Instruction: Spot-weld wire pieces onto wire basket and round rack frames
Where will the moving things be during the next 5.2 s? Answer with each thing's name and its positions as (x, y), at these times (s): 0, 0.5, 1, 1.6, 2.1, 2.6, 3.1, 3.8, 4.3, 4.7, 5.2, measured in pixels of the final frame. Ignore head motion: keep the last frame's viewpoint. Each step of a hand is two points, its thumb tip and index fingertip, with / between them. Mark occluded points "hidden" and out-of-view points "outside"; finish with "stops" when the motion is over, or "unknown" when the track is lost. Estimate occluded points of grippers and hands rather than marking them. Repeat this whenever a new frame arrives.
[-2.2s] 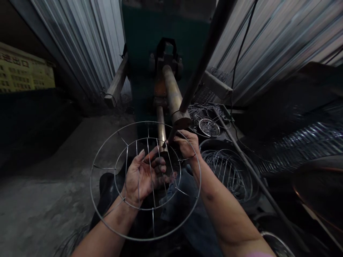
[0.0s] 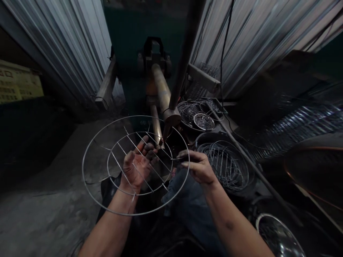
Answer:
round wire rack: (138, 163) (138, 174) (143, 176) (140, 177) (140, 173) (141, 171) (142, 166) (157, 180) (150, 179) (152, 180) (145, 176)
left hand: (133, 152)/(145, 139) (143, 168)/(135, 147) (142, 170)/(137, 154) (143, 171)/(138, 152) (139, 166)/(137, 149) (140, 166)/(139, 148) (150, 173)/(145, 149) (138, 163)/(165, 163) (139, 166)/(154, 158) (143, 168)/(151, 156) (140, 169)/(145, 155)
right hand: (178, 160)/(179, 152) (168, 140)/(169, 138) (167, 139)/(168, 137) (169, 144)/(171, 140) (167, 139)/(168, 138) (166, 137)/(167, 136) (168, 139)/(170, 136) (184, 147)/(185, 144) (168, 139)/(170, 137) (176, 147)/(177, 139) (173, 141)/(174, 137)

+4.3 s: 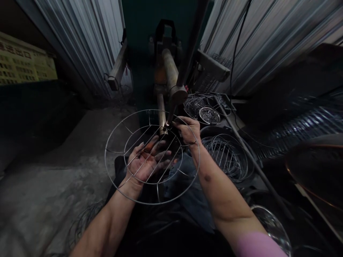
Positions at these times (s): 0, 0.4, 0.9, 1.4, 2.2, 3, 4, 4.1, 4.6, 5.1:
round wire rack: (153, 155) (154, 156) (148, 152) (147, 152) (146, 146) (143, 145) (149, 150) (150, 151) (144, 144) (145, 144)
left hand: (144, 142)/(158, 137) (147, 144)/(155, 135) (144, 145)/(150, 133) (148, 147)/(152, 133) (147, 140)/(151, 127) (149, 138)/(147, 123) (154, 142)/(151, 124) (156, 146)/(151, 127) (149, 138)/(142, 123) (153, 138)/(143, 123)
right hand: (173, 122)/(174, 121) (179, 130)/(181, 124) (176, 124)/(178, 121) (172, 121)/(173, 120) (169, 114)/(169, 116) unknown

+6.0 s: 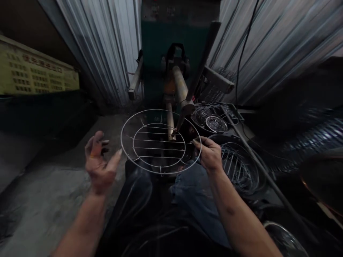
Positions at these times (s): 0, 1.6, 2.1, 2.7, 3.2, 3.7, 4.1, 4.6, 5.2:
round wire rack: (236, 168) (236, 168) (232, 163) (232, 163) (232, 163) (269, 164) (187, 186) (164, 180) (161, 159)
left hand: (123, 150)/(109, 134) (135, 205)/(137, 181) unknown
right hand: (193, 141)/(194, 139) (178, 177)/(178, 175) (227, 178)/(230, 175) (241, 180)/(244, 175) (241, 177)/(247, 174) (304, 168)/(301, 169) (182, 238)/(167, 231) (204, 160)/(205, 153) (200, 147)/(199, 144)

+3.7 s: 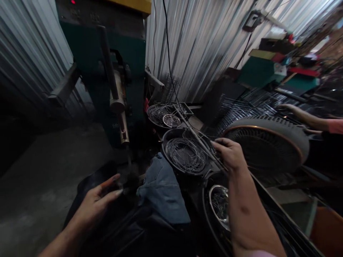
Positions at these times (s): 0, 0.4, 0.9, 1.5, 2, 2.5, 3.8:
round wire rack: (199, 145) (133, 188) (107, 190) (97, 165) (103, 164) (105, 165) (92, 160)
left hand: (122, 188)/(119, 175) (112, 178)/(128, 172) (82, 181)/(107, 169) (60, 152)/(99, 153) (80, 160)/(104, 151) (81, 160)/(106, 151) (67, 157)/(91, 145)
right hand: (210, 142)/(211, 143) (124, 238)/(106, 239) (146, 155)/(149, 149) (137, 145)/(140, 143) (140, 144)/(143, 141) (143, 141)/(146, 140) (125, 130)/(126, 129)

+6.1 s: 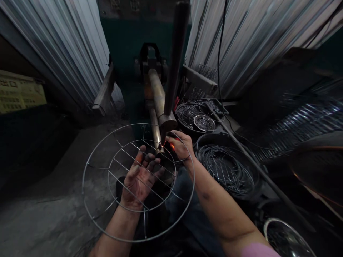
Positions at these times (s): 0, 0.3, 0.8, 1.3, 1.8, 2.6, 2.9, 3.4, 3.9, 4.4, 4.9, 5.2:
round wire rack: (140, 178) (142, 180) (141, 182) (140, 176) (141, 175) (141, 172) (161, 178) (168, 178) (158, 188) (147, 181) (141, 179) (141, 177)
left hand: (139, 164)/(144, 147) (145, 170)/(148, 152) (146, 176)/(139, 157) (144, 169)/(138, 153) (144, 172)/(137, 153) (138, 160)/(162, 160) (154, 167)/(169, 163) (156, 162)/(184, 164) (154, 173)/(173, 163) (147, 173)/(160, 159) (140, 168)/(153, 154) (141, 167)/(152, 153)
right hand: (166, 137)/(167, 136) (182, 160)/(181, 156) (171, 141)/(171, 143) (168, 137)/(166, 142) (167, 137)/(167, 139) (185, 166)/(187, 165) (189, 146)/(191, 145) (199, 156)/(198, 145) (191, 157)/(191, 156) (173, 145)/(173, 144) (165, 138)/(164, 138) (163, 137)/(164, 135)

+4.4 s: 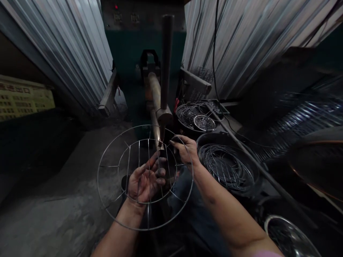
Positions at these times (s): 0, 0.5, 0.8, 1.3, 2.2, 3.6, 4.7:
round wire rack: (147, 173) (141, 171) (142, 169) (142, 171) (136, 162) (143, 170) (148, 163)
left hand: (147, 165)/(159, 154) (141, 161)/(152, 149) (141, 160)/(152, 148) (146, 162)/(151, 148) (144, 155)/(143, 141) (145, 162)/(135, 148) (111, 193)/(75, 183)
right hand: (171, 141)/(171, 140) (163, 135)/(163, 135) (162, 134)/(162, 132) (178, 154)/(179, 148) (164, 134)/(164, 133) (162, 137)/(163, 134) (181, 156)/(183, 147)

